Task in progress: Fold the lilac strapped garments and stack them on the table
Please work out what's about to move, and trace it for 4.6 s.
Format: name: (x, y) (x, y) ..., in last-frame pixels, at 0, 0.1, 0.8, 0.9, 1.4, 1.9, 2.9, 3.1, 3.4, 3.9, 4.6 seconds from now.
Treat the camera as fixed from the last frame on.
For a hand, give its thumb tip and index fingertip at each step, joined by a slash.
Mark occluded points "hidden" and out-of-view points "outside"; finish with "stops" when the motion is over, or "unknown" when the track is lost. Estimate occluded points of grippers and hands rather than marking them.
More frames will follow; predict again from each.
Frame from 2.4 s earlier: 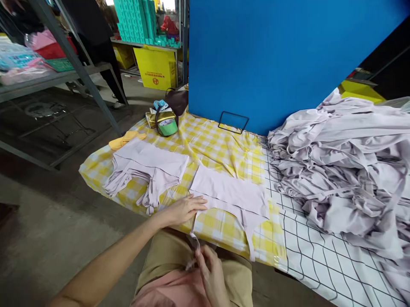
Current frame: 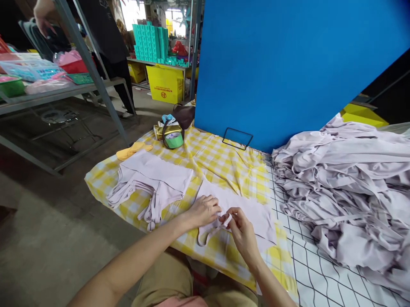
left hand: (218, 216)/(219, 214) (218, 216)/(218, 215) (220, 208)/(219, 210) (220, 208)/(219, 210) (220, 209)/(219, 210) (219, 209)/(219, 211) (215, 212)/(221, 210) (207, 212)/(220, 213) (205, 204)/(215, 203) (206, 189)/(202, 187) (214, 183)/(210, 188)
right hand: (228, 216)/(226, 217) (228, 216)/(225, 218) (227, 212)/(223, 213) (227, 212)/(223, 212) (225, 210)/(222, 210) (222, 207)/(220, 210) (199, 244)/(207, 221) (192, 271)/(201, 241) (206, 281)/(206, 255) (267, 211)/(271, 216) (278, 206)/(279, 215)

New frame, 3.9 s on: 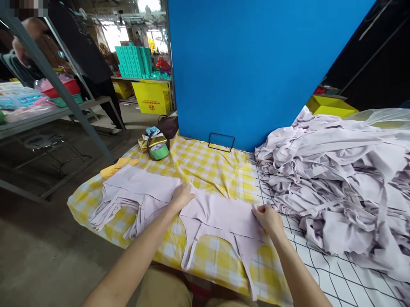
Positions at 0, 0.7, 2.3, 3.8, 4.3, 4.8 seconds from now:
lilac strapped garment: (223, 217) (224, 213) (104, 232) hidden (140, 186) (140, 186)
left hand: (194, 196)/(190, 195) (198, 189)/(195, 195) (19, 184)/(28, 183) unknown
right hand: (255, 210)/(259, 214) (262, 204)/(264, 212) (180, 226)/(185, 232) (213, 184)/(210, 181) (360, 144)/(363, 131) (382, 133)/(370, 133)

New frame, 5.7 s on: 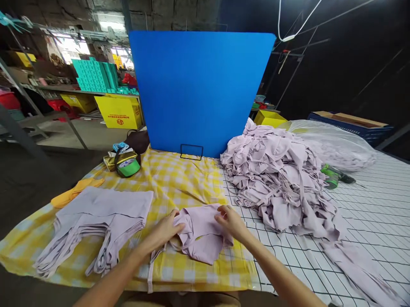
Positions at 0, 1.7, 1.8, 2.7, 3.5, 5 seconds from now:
lilac strapped garment: (201, 230) (193, 229) (193, 230) (195, 225) (181, 231) (264, 215)
left hand: (182, 225)/(181, 215) (160, 255)/(173, 243) (165, 242)/(173, 234) (180, 219)/(174, 222) (176, 204)/(172, 205) (162, 198)/(155, 202)
right hand: (218, 219)/(217, 214) (265, 263)/(256, 259) (245, 248)/(236, 243) (214, 201)/(206, 200) (221, 214)/(225, 219) (357, 184)/(333, 175)

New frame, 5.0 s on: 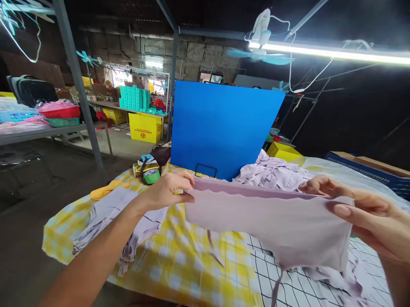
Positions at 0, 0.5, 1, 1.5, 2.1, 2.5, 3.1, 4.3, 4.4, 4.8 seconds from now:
lilac strapped garment: (269, 219) (307, 272) (204, 266) (203, 250) (206, 245) (207, 242) (207, 241) (204, 242) (206, 240) (210, 237)
left hand: (195, 199)/(189, 201) (171, 207)/(173, 205) (174, 234)/(177, 224) (177, 219)/(179, 221) (178, 216)/(182, 208) (179, 213)/(182, 205) (196, 241)/(200, 227) (226, 272)/(232, 252) (231, 278)/(239, 257) outside

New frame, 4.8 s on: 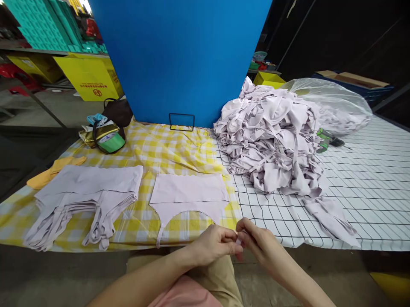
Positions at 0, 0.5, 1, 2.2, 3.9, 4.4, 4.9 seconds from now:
lilac strapped garment: (191, 194) (190, 192) (189, 192) (189, 192) (190, 192) (189, 195) (181, 197)
left hand: (248, 247)/(245, 255) (237, 223)/(236, 236) (207, 204)/(208, 200) (207, 194)/(207, 196) (194, 202)/(202, 188) (168, 212)/(173, 195) (159, 220)/(175, 202)
right hand: (238, 231)/(239, 240) (234, 223)/(226, 222) (227, 208)/(223, 209) (213, 192)/(208, 194) unknown

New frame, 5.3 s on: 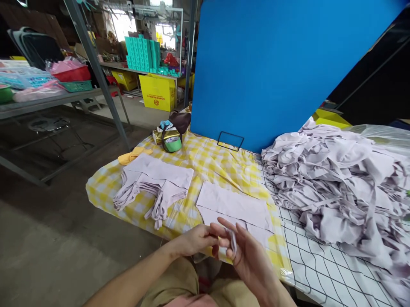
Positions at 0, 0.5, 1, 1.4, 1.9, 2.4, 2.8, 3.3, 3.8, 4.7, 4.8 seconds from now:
left hand: (224, 243)/(228, 246) (222, 229)/(223, 235) (219, 218)/(222, 219) (218, 209)/(217, 211) (221, 206)/(225, 206) (224, 205)/(224, 208) (220, 212)/(220, 211) (220, 207)/(221, 209) (221, 206)/(220, 208) (218, 209)/(219, 209) (215, 209)/(220, 210)
right hand: (231, 224)/(220, 220) (223, 228)/(215, 214) (230, 220)/(224, 218) (228, 213)/(225, 212) (228, 205)/(226, 209) (225, 205)/(225, 209) (228, 210)/(225, 214) (232, 216)/(223, 212) (233, 216)/(224, 212) (222, 213)/(218, 211) (220, 219)/(216, 217)

